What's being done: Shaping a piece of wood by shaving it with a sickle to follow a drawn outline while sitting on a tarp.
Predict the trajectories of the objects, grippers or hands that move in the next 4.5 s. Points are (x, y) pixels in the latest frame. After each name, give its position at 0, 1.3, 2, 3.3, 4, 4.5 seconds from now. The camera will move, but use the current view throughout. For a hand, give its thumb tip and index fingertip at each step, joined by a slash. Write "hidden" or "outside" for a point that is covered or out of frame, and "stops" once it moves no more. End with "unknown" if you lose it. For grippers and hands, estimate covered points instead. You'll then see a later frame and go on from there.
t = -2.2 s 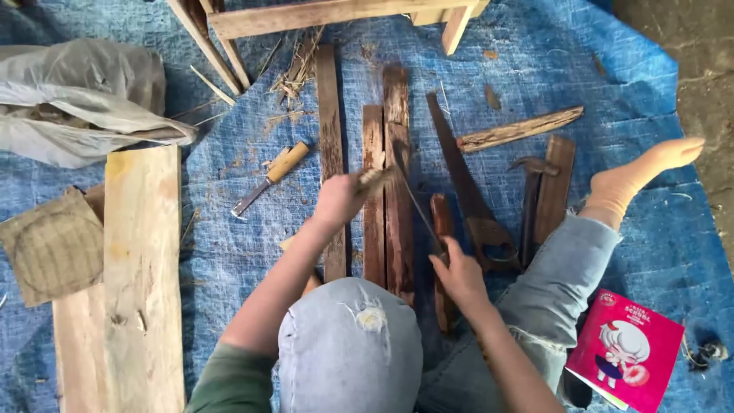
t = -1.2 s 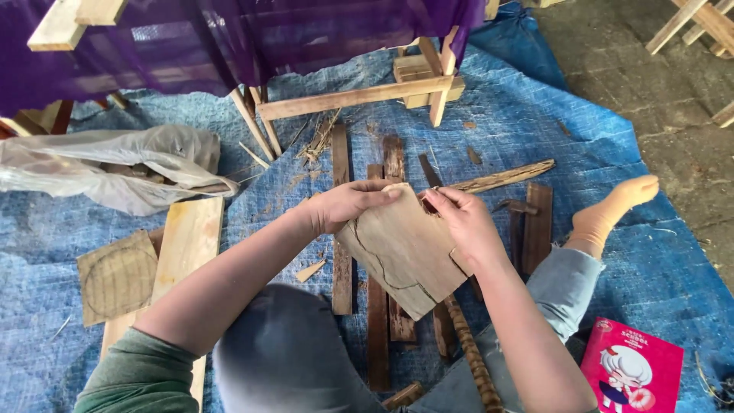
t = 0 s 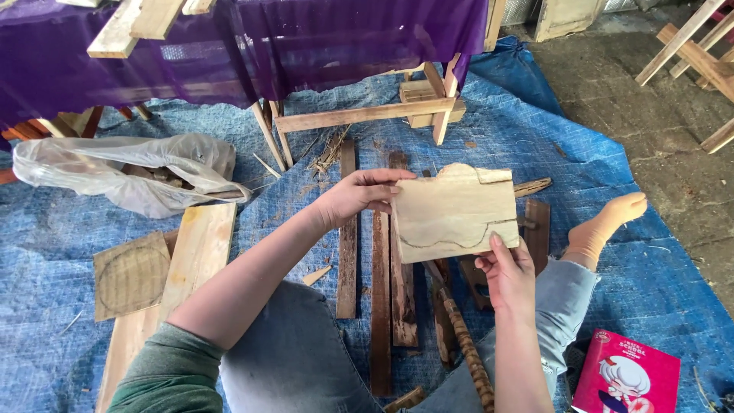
pale wooden board with curvy drawn outline: (454, 213) (454, 227) (440, 188) (427, 223) (414, 206) (409, 205)
left hand: (398, 191)/(409, 176) (406, 249)/(409, 239) (405, 236)/(404, 228) (398, 171)/(396, 193) (375, 157)/(379, 173) (367, 157)/(372, 173)
right hand: (497, 239)/(499, 231) (501, 240)/(494, 228) (461, 246)/(462, 229) (464, 254)/(462, 247) (441, 256)/(446, 241) (454, 253)/(447, 245)

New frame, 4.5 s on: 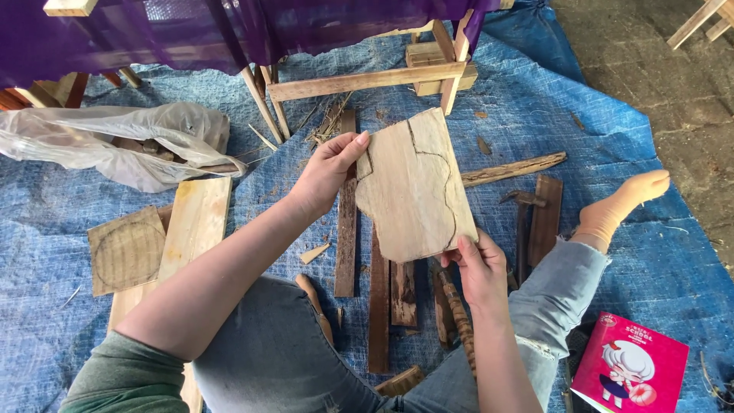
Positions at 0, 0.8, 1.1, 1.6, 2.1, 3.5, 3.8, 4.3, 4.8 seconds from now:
pale wooden board with curvy drawn outline: (414, 187) (451, 167) (446, 167) (433, 175) (442, 176) (399, 201) (369, 216) (390, 232) (398, 231)
sickle with long ridged wooden handle: (446, 281) (446, 281) (446, 281) (446, 281) (446, 281) (445, 299) (459, 274) (414, 275) (420, 279)
left hand: (366, 134)/(372, 152) (403, 210)/(410, 198) (403, 211)/(406, 202) (398, 211)/(399, 199) (395, 212)/(396, 195) (390, 204)/(388, 201) (365, 217)/(363, 208) (382, 234)/(383, 223) (376, 224)/(381, 225)
right hand: (463, 239)/(455, 231) (471, 231)/(467, 217) (465, 231)/(462, 219) (460, 230)/(454, 225) (451, 236)/(450, 229) (440, 316)/(445, 296) (462, 300)/(451, 291) (411, 298)/(412, 299) (417, 299)/(417, 300)

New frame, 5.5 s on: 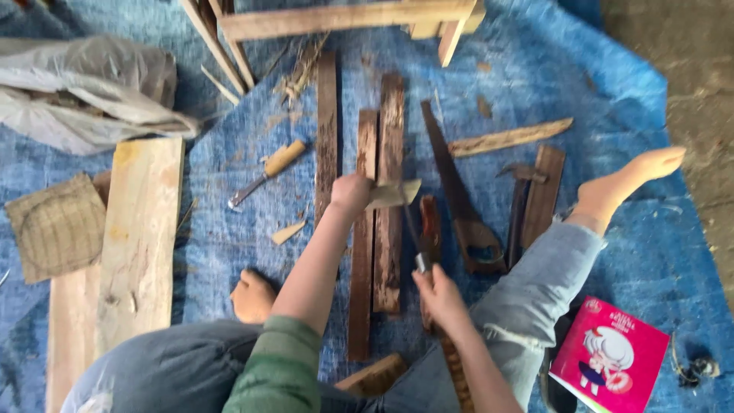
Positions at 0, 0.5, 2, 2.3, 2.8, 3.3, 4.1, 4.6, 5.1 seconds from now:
pale wooden board with curvy drawn outline: (391, 194) (389, 201) (391, 169) (396, 174) (419, 142) (387, 155) (377, 159) (374, 169) (378, 182)
sickle with long ridged wooden handle: (422, 263) (433, 265) (436, 249) (436, 239) (463, 240) (436, 250) (427, 246) stops
short dark brown wooden slat: (389, 226) (389, 226) (389, 226) (389, 226) (389, 226) (389, 226) (382, 198) (365, 202) (365, 202)
left hand: (367, 190)/(367, 193) (377, 201)/(371, 190) (374, 177)/(362, 174) (378, 182)/(369, 177) (395, 159)/(387, 151) (363, 166)/(355, 161) (357, 169)/(351, 165) (357, 177)/(350, 173) (361, 186)/(355, 182)
right hand: (415, 276)/(423, 278) (424, 276)/(427, 291) (426, 264)/(431, 274) (430, 250)/(435, 260) (453, 253)/(460, 271) (440, 256)/(430, 260) (381, 248)/(406, 222) (413, 260)/(428, 235) (417, 257)/(417, 251)

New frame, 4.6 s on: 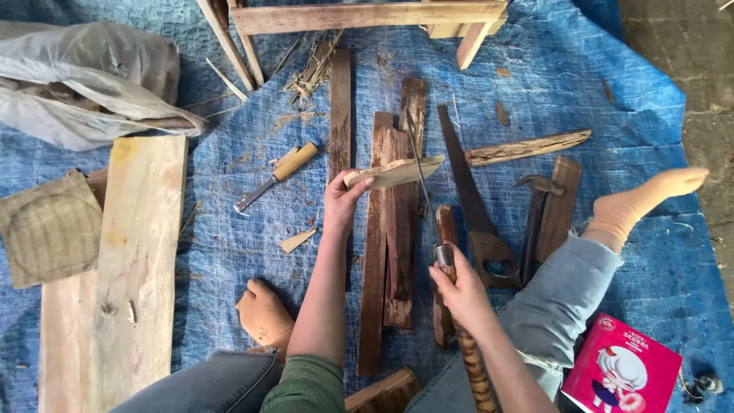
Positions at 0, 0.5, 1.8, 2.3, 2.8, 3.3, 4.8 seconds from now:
pale wooden board with curvy drawn outline: (395, 173) (395, 186) (400, 184) (406, 143) (404, 165) (396, 176) (421, 188)
sickle with long ridged wooden handle: (444, 255) (442, 255) (447, 255) (462, 259) (451, 260) (441, 252) (494, 255)
left hand: (376, 181)/(369, 176) (377, 189)/(370, 185) (376, 193)/(369, 191) (376, 156)/(366, 155) (385, 174)/(371, 169) (377, 183)/(365, 178) (392, 183)/(387, 186)
right hand: (431, 270)/(444, 244) (432, 266)/(432, 260) (440, 261)/(444, 265) (447, 271)/(454, 265) (443, 273)/(450, 268) (431, 268)/(440, 261) (477, 269)/(482, 265)

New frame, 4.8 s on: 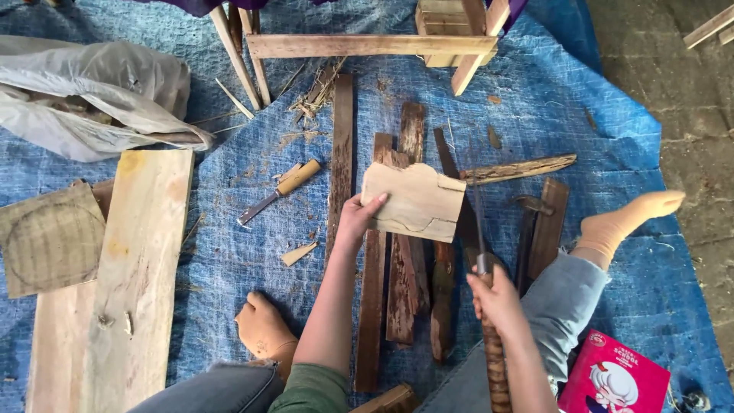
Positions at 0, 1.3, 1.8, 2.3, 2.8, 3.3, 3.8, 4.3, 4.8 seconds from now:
pale wooden board with curvy drawn outline: (413, 201) (406, 190) (381, 193) (367, 192) (362, 184) (362, 186) (387, 202) (394, 206) (396, 207)
sickle with long ridged wooden handle: (484, 264) (448, 272) (448, 272) (457, 307) (459, 314) (454, 296) (485, 271) (452, 262) (449, 262)
left hand: (386, 196)/(380, 199) (373, 190)/(375, 191) (362, 212)/(355, 193) (341, 199)/(342, 196) (337, 193)/(336, 190) (335, 194)/(335, 191) (368, 211)/(363, 200) (380, 211)/(380, 199) (382, 210)/(384, 199)
right hand: (467, 279)/(472, 275) (628, 279)/(655, 265) (425, 304)/(437, 268) (454, 345)/(466, 315) (457, 352)/(468, 321) (451, 330)/(460, 301) (465, 304)/(458, 290) (440, 277)/(436, 288) (441, 278)/(438, 290)

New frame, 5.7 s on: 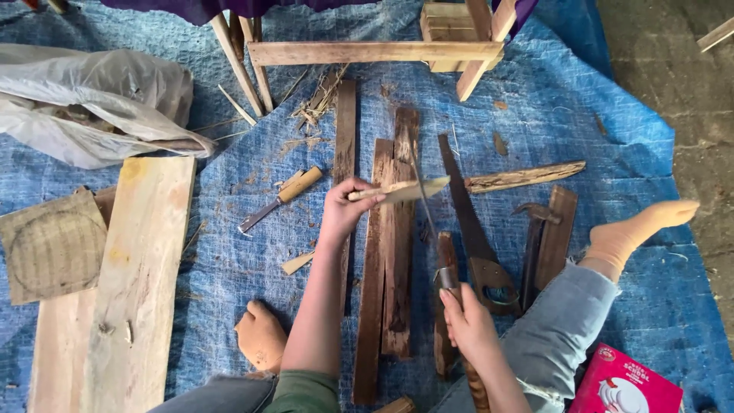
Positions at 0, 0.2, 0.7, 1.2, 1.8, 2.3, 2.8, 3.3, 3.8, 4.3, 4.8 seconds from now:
pale wooden board with curvy drawn outline: (400, 190) (403, 198) (406, 172) (413, 158) (433, 173) (460, 168) (466, 178) (459, 180) (452, 181) (444, 185) (429, 191)
sickle with long ridged wooden handle: (447, 278) (446, 271) (454, 263) (462, 256) (473, 259) (509, 263) (516, 275) (512, 278) (506, 275) (499, 276) (480, 274)
short dark brown wooden slat: (397, 244) (397, 244) (397, 244) (397, 244) (397, 244) (439, 229) (443, 249) (438, 238) (418, 229) (387, 231) (405, 236)
left hand: (381, 199)/(374, 194) (382, 199)/(375, 192) (382, 179)/(369, 178) (375, 166)/(373, 166) (400, 177)/(388, 174) (444, 262)/(424, 233) (430, 256)/(418, 229) (431, 260)/(420, 240) (408, 249)/(396, 232) (396, 248)/(370, 230) (407, 263)/(385, 236)
right hand: (444, 294)/(440, 299) (444, 287)/(443, 294) (449, 279)/(447, 285) (457, 271)/(459, 282) (466, 279)/(464, 284) (507, 280)/(494, 280) (514, 293)/(500, 293) (511, 295)/(496, 296) (505, 293)/(492, 296) (498, 294)/(486, 297) (479, 291)/(468, 294)

